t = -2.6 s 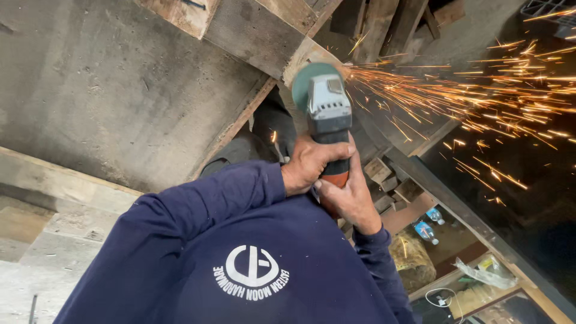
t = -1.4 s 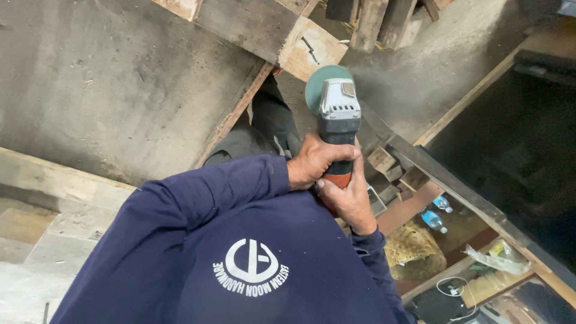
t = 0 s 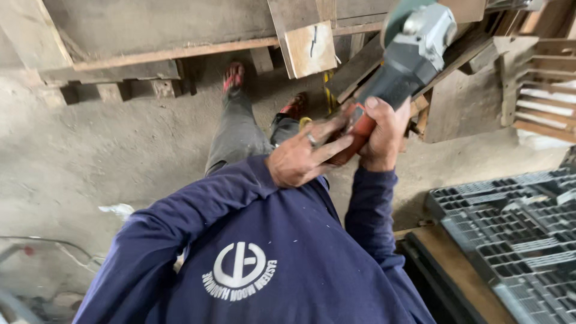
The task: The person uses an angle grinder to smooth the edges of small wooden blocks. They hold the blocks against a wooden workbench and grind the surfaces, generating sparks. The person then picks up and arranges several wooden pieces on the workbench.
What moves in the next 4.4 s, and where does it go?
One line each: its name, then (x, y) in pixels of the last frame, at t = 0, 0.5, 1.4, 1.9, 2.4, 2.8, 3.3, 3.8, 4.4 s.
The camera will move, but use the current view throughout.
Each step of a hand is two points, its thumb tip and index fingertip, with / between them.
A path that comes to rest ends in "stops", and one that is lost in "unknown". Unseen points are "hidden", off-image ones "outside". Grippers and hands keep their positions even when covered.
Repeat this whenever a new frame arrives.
angle grinder: (392, 83) (363, 102) (384, 89) (404, 43) (403, 17) (405, 9) outside outside (371, 82)
wooden plank with attached blocks: (304, 38) (304, 38) (303, 27) outside outside outside outside outside outside
left hand: (331, 171)/(349, 136) (316, 176)/(326, 154) (298, 80)/(284, 29) (312, 32)/outside outside outside outside outside (311, 63)/outside
right hand: (374, 103)/(381, 81) (352, 113)/(354, 100) (368, 103)/(381, 84) (392, 58)/(402, 36) (384, 38)/(393, 14) (389, 30)/(397, 8) (386, 13)/outside (387, 2)/outside (355, 89)/(364, 80)

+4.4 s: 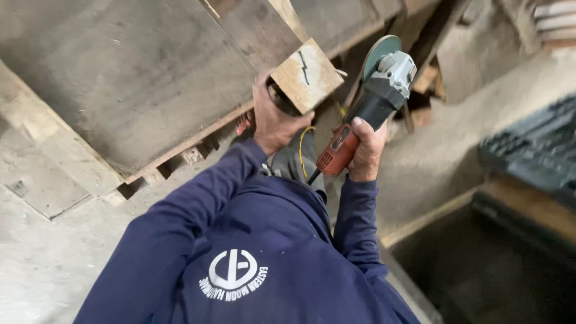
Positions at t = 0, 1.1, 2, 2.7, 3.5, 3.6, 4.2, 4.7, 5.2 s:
angle grinder: (371, 108) (365, 136) (312, 148) (313, 147) (304, 152) (305, 152) (311, 144) (309, 146) (305, 150)
wooden plank with attached blocks: (288, 61) (293, 86) (296, 86) (286, 82) (299, 90) (300, 89) (302, 89) stops
left hand: (309, 113)/(274, 70) (322, 183)/(339, 172) (283, 65)/(290, 61) (291, 72)/(295, 61) (294, 59)/(300, 58) (294, 59)/(299, 60) (302, 63)/(302, 66) stops
right hand: (358, 122)/(364, 105) (355, 140)/(344, 136) (305, 161)/(297, 151) (307, 155)/(300, 146) (299, 159)/(293, 150) (300, 159)/(295, 150) (308, 148)/(302, 141) (303, 151)/(298, 144) (299, 160)/(293, 149)

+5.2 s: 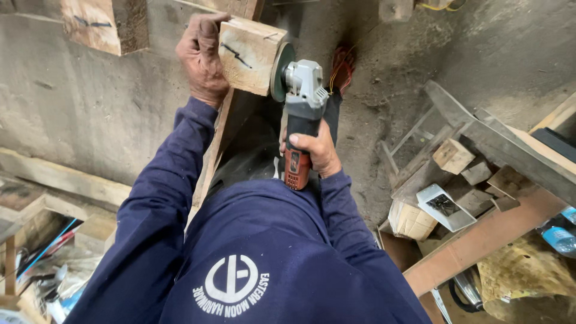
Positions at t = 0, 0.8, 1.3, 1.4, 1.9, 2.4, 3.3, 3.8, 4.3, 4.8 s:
angle grinder: (302, 117) (311, 101) (305, 109) (305, 109) (308, 117) (312, 102) (300, 131) (298, 135) (302, 123) (305, 121)
right hand: (295, 137)/(291, 121) (302, 118)/(300, 105) (298, 129)/(293, 119) (298, 123)/(295, 112) (304, 128)/(298, 119) (309, 118)/(301, 111) (294, 152)/(289, 133) (291, 153)/(287, 135) (294, 140)/(291, 125) (298, 137)/(294, 120)

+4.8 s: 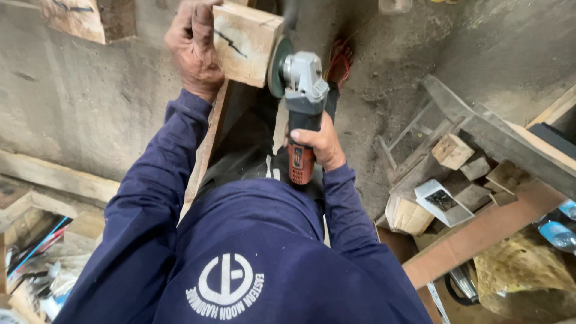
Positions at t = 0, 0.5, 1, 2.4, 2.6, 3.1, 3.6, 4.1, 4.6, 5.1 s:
angle grinder: (304, 112) (308, 95) (311, 99) (308, 98) (301, 114) (304, 115) (308, 94) (303, 105) (311, 92) (304, 109)
right hand: (297, 129)/(293, 110) (300, 113)/(296, 96) (300, 114)/(301, 100) (301, 113)/(300, 98) (295, 128)/(291, 115) (296, 129)/(291, 111) (299, 117)/(296, 95) (296, 123)/(293, 105) (303, 109)/(302, 95) (299, 123)/(294, 113)

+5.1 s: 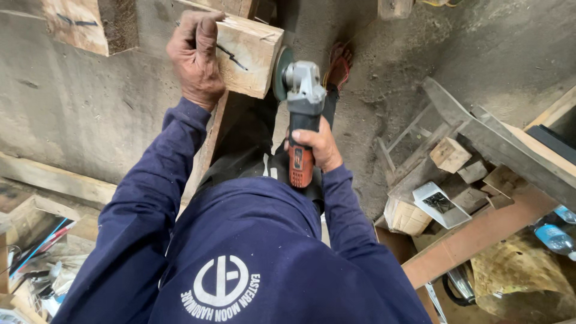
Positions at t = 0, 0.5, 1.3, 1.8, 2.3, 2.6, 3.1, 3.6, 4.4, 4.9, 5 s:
angle grinder: (303, 117) (302, 124) (308, 112) (329, 121) (285, 42) outside outside outside outside outside outside
wooden plank with attached blocks: (243, 54) (245, 44) (243, 49) (237, 46) (169, 30) stops
left hand: (210, 21)/(220, 17) (206, 17)/(218, 18) (204, 18)/(219, 12) (178, 42)/(195, 39) (261, 181)/(235, 144) (249, 129)/(213, 90) (304, 9)/outside outside outside (207, 18)/(178, 22) (205, 23)/(177, 27)
right hand: (298, 131)/(294, 120) (298, 148)/(290, 134) (304, 130)/(294, 122) (316, 139)/(314, 126) (256, 83)/(259, 67) outside outside outside outside outside outside

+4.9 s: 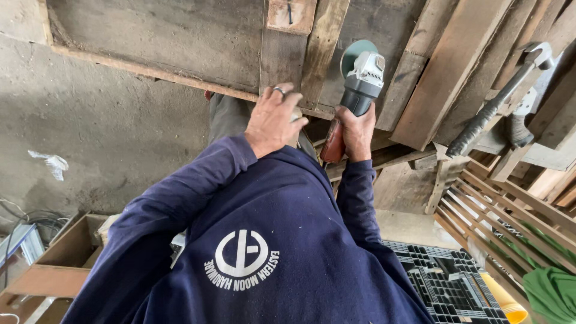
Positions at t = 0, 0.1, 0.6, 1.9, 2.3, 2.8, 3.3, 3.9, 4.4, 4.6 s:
angle grinder: (356, 99) (356, 98) (355, 93) (356, 86) (369, 75) (374, 75) stops
wooden plank with attached blocks: (283, 56) (283, 56) (283, 56) (283, 56) (283, 56) (285, 69) (261, 28) (251, 3) (197, 64) (144, 118)
left hand: (306, 120)/(298, 94) (302, 117)/(295, 91) (326, 128)/(324, 106) (363, 99)/(341, 96) (355, 87)/(336, 60) (293, 28)/outside (232, 35)/outside (227, 75)/(224, 54) (196, 133)/(199, 98) (145, 154)/(156, 132)
right hand: (340, 107)/(353, 98) (340, 106)/(353, 97) (339, 98)/(354, 90) (343, 93)/(360, 87) (352, 86)/(372, 78) (359, 95)/(390, 86) (269, 84)/(292, 65) (248, 64)/(260, 44) (222, 123)/(222, 100) (180, 154)/(159, 125)

